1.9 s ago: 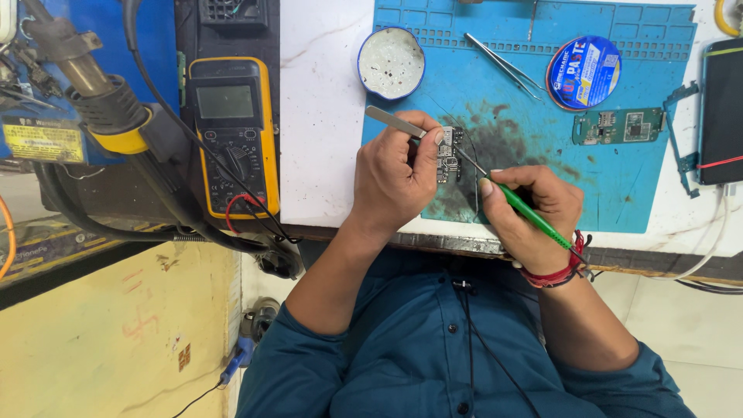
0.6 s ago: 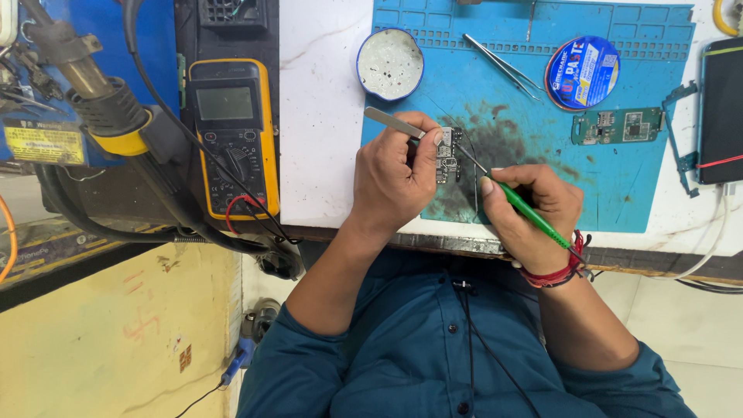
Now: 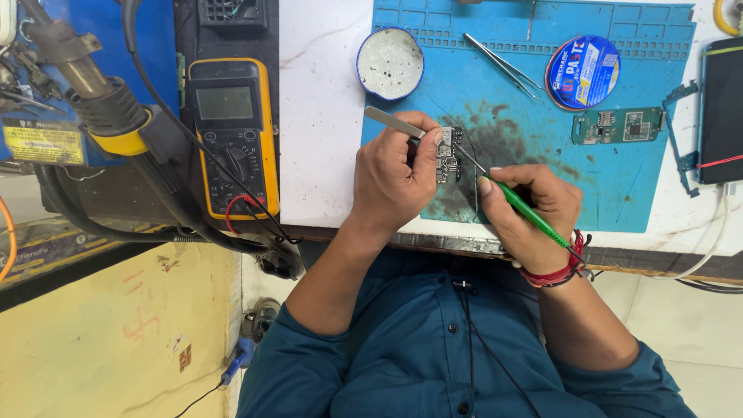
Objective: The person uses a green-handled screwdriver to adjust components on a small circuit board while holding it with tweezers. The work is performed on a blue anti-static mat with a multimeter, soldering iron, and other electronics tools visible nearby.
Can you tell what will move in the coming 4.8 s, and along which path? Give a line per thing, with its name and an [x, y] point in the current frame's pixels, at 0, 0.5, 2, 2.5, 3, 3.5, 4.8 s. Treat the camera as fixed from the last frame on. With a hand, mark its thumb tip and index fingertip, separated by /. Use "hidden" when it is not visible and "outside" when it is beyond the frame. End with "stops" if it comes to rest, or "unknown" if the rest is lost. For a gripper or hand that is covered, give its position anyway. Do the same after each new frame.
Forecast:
green-handled soldering tool: [514, 200] [515, 200] [493, 165] [502, 168] [506, 167] [511, 168] [540, 223]
flat steel tweezers: [402, 125] [402, 125] [342, 132] [343, 87] [341, 89] [336, 89] [412, 163]
small black circuit board with metal shields: [446, 154] [446, 154] [463, 142] [459, 142] [458, 141] [460, 141] [466, 135]
left hand: [437, 130]/[431, 132] [437, 131]/[431, 131] [372, 123]/[367, 109] [374, 77]/[370, 61] [371, 76]/[370, 62] [367, 78]/[365, 61] [447, 158]/[446, 151]
right hand: [485, 181]/[496, 174] [486, 181]/[497, 174] [465, 171]/[473, 135] [461, 173]/[481, 136] [461, 172]/[484, 135] [466, 175]/[489, 137] [510, 189]/[523, 180]

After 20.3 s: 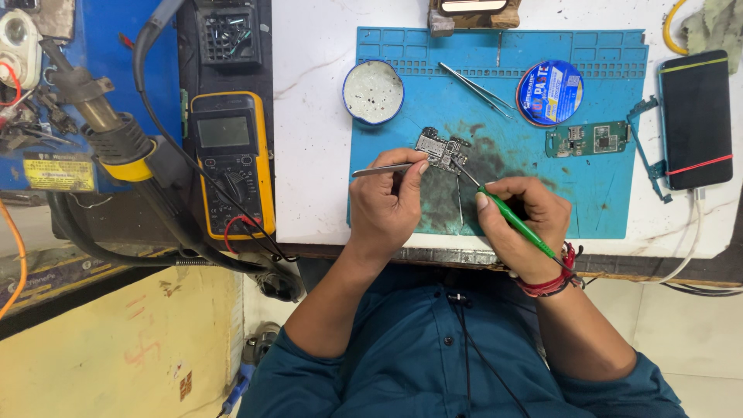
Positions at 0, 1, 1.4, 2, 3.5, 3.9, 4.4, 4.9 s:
green-handled soldering tool: [504, 210] [506, 201] [480, 194] [484, 180] [505, 207] stops
right hand: [483, 196]/[490, 188] [483, 187]/[484, 161] [448, 182]/[459, 156] [451, 175]/[468, 146] [481, 192]/[489, 187] stops

